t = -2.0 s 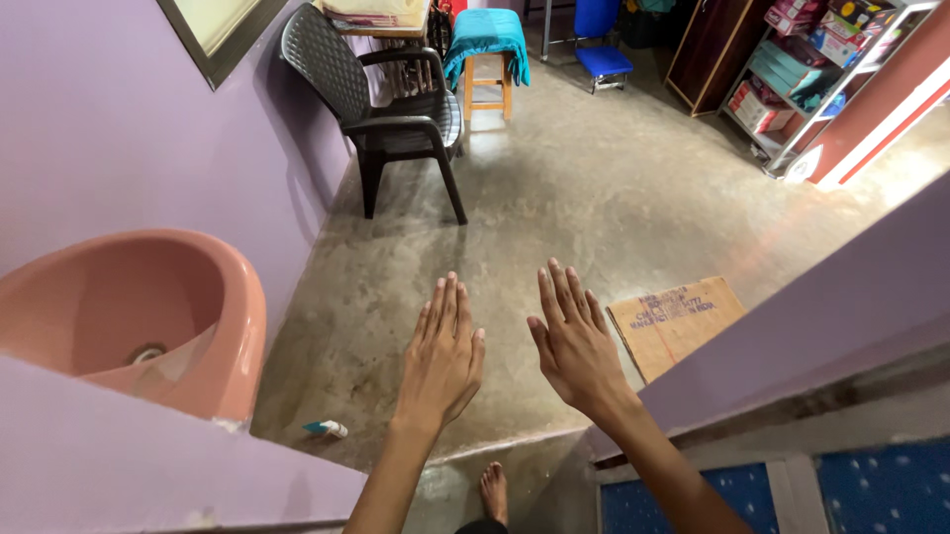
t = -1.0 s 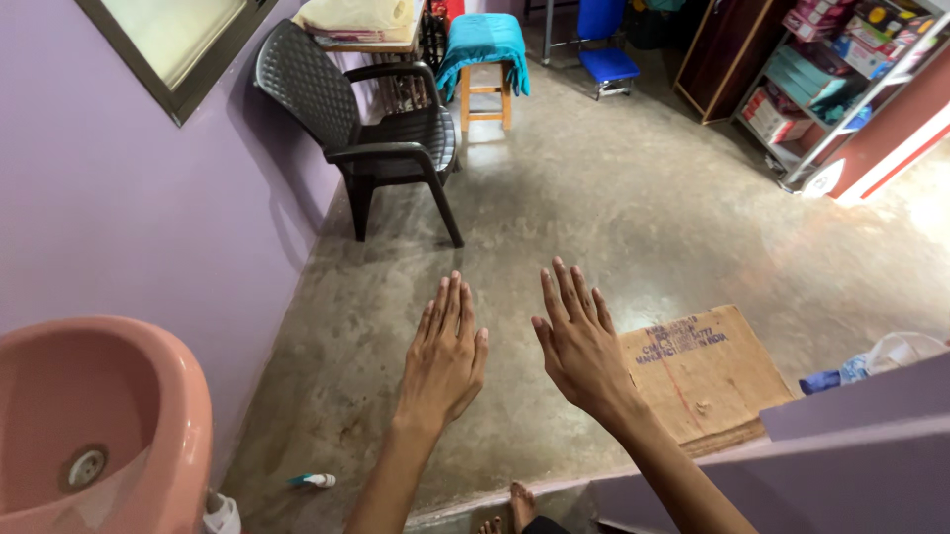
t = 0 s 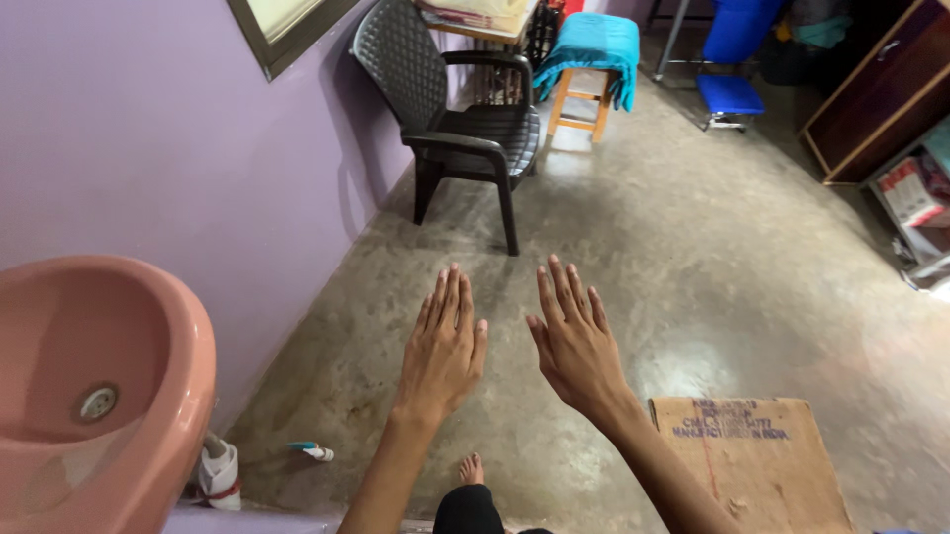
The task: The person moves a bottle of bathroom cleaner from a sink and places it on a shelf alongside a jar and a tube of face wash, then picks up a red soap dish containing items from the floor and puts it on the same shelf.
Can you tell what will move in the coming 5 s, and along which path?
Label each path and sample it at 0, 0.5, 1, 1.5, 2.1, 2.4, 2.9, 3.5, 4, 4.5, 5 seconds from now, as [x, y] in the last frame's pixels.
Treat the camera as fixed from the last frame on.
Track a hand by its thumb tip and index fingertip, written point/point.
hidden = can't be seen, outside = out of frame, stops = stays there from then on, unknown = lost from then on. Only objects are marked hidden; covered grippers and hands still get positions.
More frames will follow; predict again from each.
left hand: [482, 324]/[460, 274] [415, 274]/[393, 235] [352, 228]/[327, 197] [282, 192]/[252, 166] [234, 156]/[194, 141] [225, 142]/[181, 134] [212, 192]/[168, 193] [206, 251]/[161, 267] [201, 264]/[153, 287] [219, 246]/[186, 274] [239, 247]/[210, 277]
right hand: [532, 320]/[544, 270] [463, 257]/[471, 213] [395, 195]/[397, 155] [305, 162]/[301, 125] [252, 129]/[236, 97] [234, 118]/[206, 93] [216, 159]/[179, 145] [201, 209]/[158, 203] [208, 223]/[164, 220] [197, 213]/[152, 220] [209, 214]/[167, 225]

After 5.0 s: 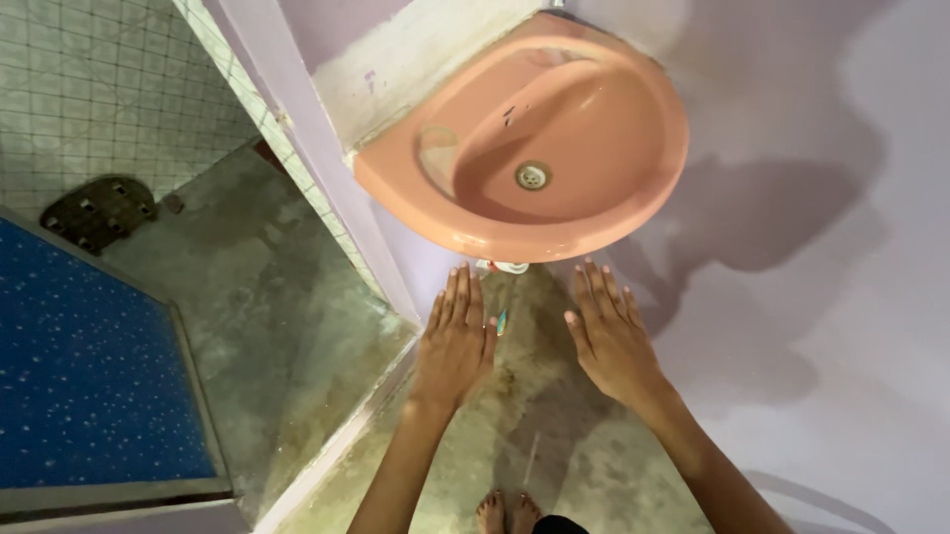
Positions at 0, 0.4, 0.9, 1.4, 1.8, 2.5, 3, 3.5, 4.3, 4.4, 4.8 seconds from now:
teal face wash tube: [502, 322] [502, 322] [502, 322] [502, 322] [502, 322] [502, 322] [502, 322] [502, 322] [468, 298] [469, 299] [473, 306]
left hand: [492, 320]/[469, 274] [487, 327]/[467, 285] [474, 340]/[455, 298] [471, 333]/[457, 298] [466, 337]/[457, 302] [471, 333]/[463, 304] [476, 330]/[466, 308] [476, 319]/[466, 301] [482, 319]/[469, 299] stops
right hand: [570, 317]/[582, 272] [557, 326]/[565, 282] [515, 341]/[518, 300] [512, 335]/[515, 297] [502, 339]/[505, 306] [505, 325]/[514, 299] [492, 316]/[500, 288] [490, 316]/[499, 291] [499, 309]/[493, 280] [499, 311]/[492, 284] [500, 309]/[498, 292]

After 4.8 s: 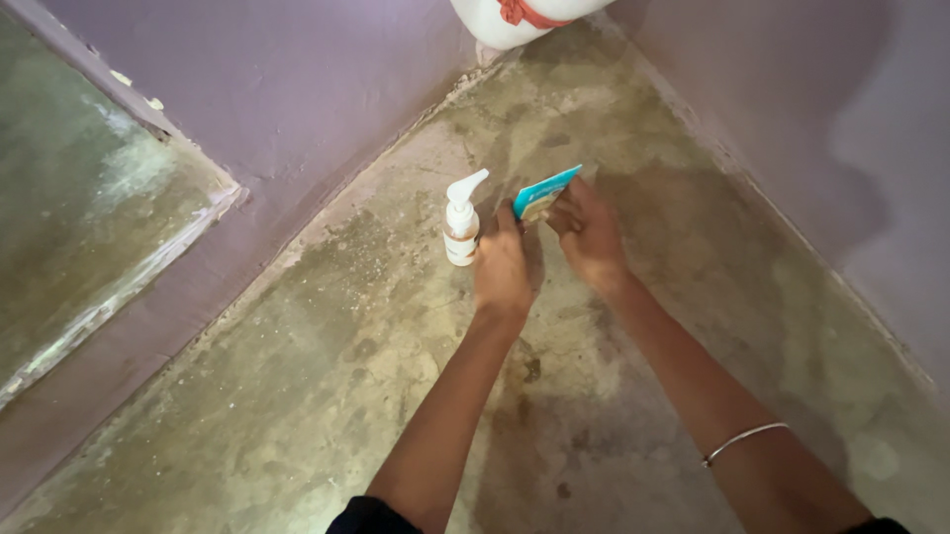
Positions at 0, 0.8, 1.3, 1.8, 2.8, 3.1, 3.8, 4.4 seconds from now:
teal face wash tube: [543, 197] [549, 213] [544, 216] [584, 217] hidden hidden hidden hidden
left hand: [529, 223]/[511, 201] [524, 231]/[521, 199] [529, 230]/[530, 205] [556, 225]/[558, 208] [608, 247]/[614, 210] [685, 278]/[694, 208] unknown
right hand: [550, 217]/[549, 184] [547, 233]/[559, 211] [553, 227]/[557, 205] [579, 226]/[578, 201] [650, 232]/[640, 200] [731, 249]/[714, 201] unknown

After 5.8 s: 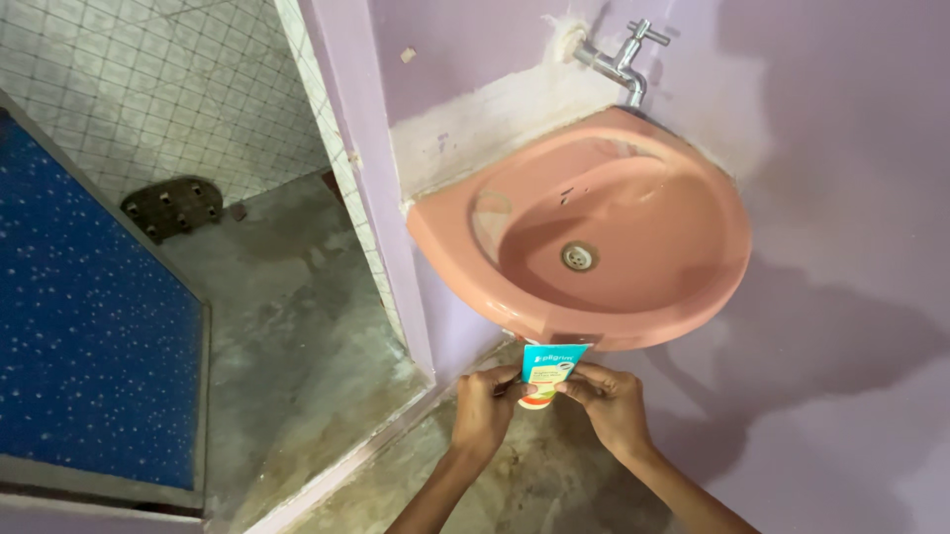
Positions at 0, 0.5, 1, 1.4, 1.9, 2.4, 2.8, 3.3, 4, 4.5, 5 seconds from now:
teal face wash tube: [548, 374] [541, 314] [495, 285] [414, 255] [308, 215] [174, 190] outside outside outside outside outside
left hand: [530, 387]/[527, 366] [521, 331]/[518, 308] [474, 301]/[472, 274] [391, 278]/[385, 249] [286, 238]/[275, 218] [155, 211]/[139, 200] outside outside outside outside outside
right hand: [562, 384]/[559, 365] [557, 327]/[552, 307] [515, 297]/[510, 283] [433, 271]/[430, 256] [335, 229]/[333, 211] [205, 196]/[200, 184] [40, 244]/[29, 233] outside outside outside outside

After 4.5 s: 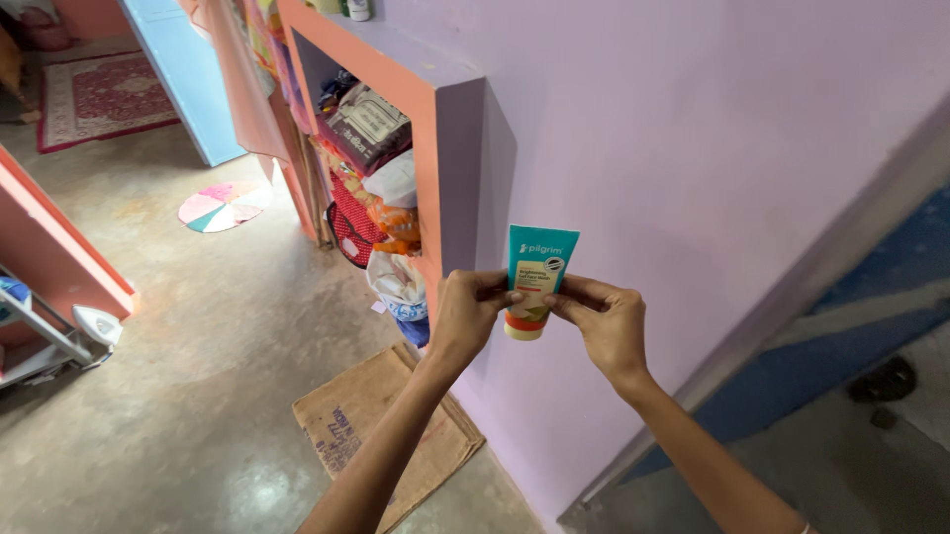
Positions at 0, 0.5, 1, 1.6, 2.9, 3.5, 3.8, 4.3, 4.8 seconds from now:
teal face wash tube: [536, 279] [537, 242] [543, 199] [597, 77] [570, 36] [561, 44] [565, 42] [564, 42] [569, 35]
left hand: [520, 292]/[517, 269] [521, 256]/[517, 231] [525, 212]/[523, 187] [575, 98]/[567, 66] [548, 53]/[544, 23] [541, 58]/[536, 30] [542, 59]/[542, 33] [543, 58]/[542, 32] [547, 50]/[546, 25]
right hand: [552, 297]/[551, 275] [552, 261]/[553, 240] [559, 218]/[561, 197] [615, 99]/[618, 74] [584, 53]/[592, 34] [574, 60]/[583, 40] [578, 61]/[586, 42] [578, 62]/[587, 43] [581, 56]/[594, 38]

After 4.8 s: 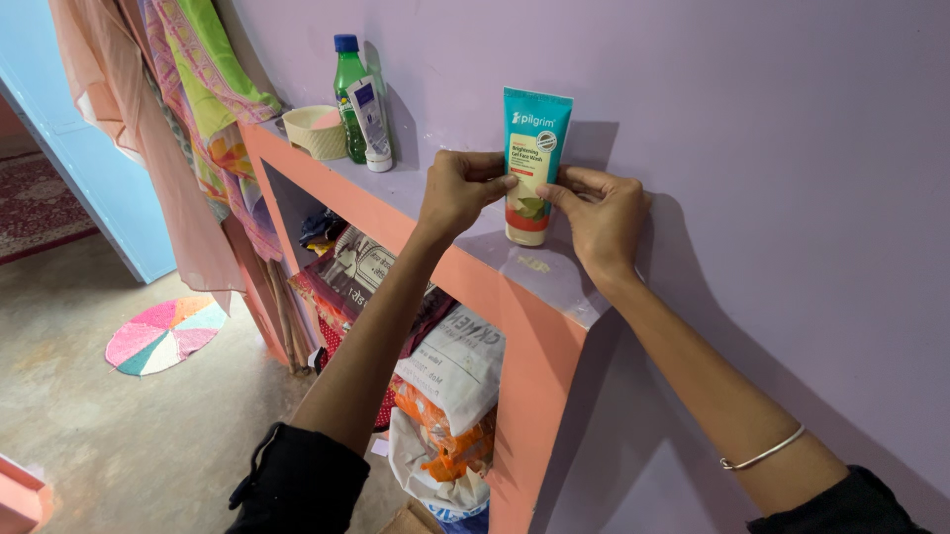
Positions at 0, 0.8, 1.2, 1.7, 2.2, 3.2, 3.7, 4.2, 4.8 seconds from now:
teal face wash tube: [533, 165] [540, 166] [541, 165] [550, 173] [535, 173] [510, 171] [494, 170] [496, 172] [508, 170]
left hand: [513, 177]/[512, 154] [519, 180]/[522, 155] [521, 177]/[522, 152] [528, 185]/[530, 163] [514, 187]/[519, 164] [489, 187]/[494, 169] [474, 185]/[477, 171] [472, 196]/[479, 183] [482, 200]/[489, 188]
right hand: [544, 186]/[556, 169] [552, 190]/[564, 173] [551, 186]/[563, 169] [557, 195]/[570, 179] [545, 198]/[560, 182] [514, 199]/[530, 184] [496, 202]/[515, 189] [496, 208]/[518, 191] [500, 215]/[522, 195]

